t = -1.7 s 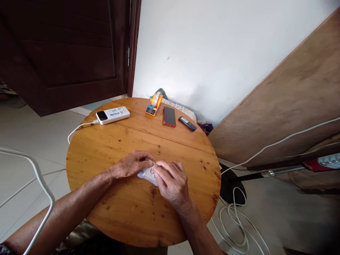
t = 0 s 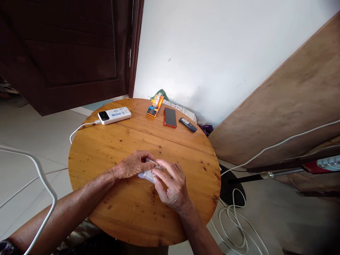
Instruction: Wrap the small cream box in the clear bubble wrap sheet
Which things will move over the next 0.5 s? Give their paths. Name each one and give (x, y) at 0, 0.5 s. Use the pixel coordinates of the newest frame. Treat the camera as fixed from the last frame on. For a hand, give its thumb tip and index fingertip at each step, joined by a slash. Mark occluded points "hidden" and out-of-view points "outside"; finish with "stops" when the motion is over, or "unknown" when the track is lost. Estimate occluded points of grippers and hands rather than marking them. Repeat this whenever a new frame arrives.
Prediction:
right hand: (157, 176)/(153, 171) (165, 172)/(161, 167)

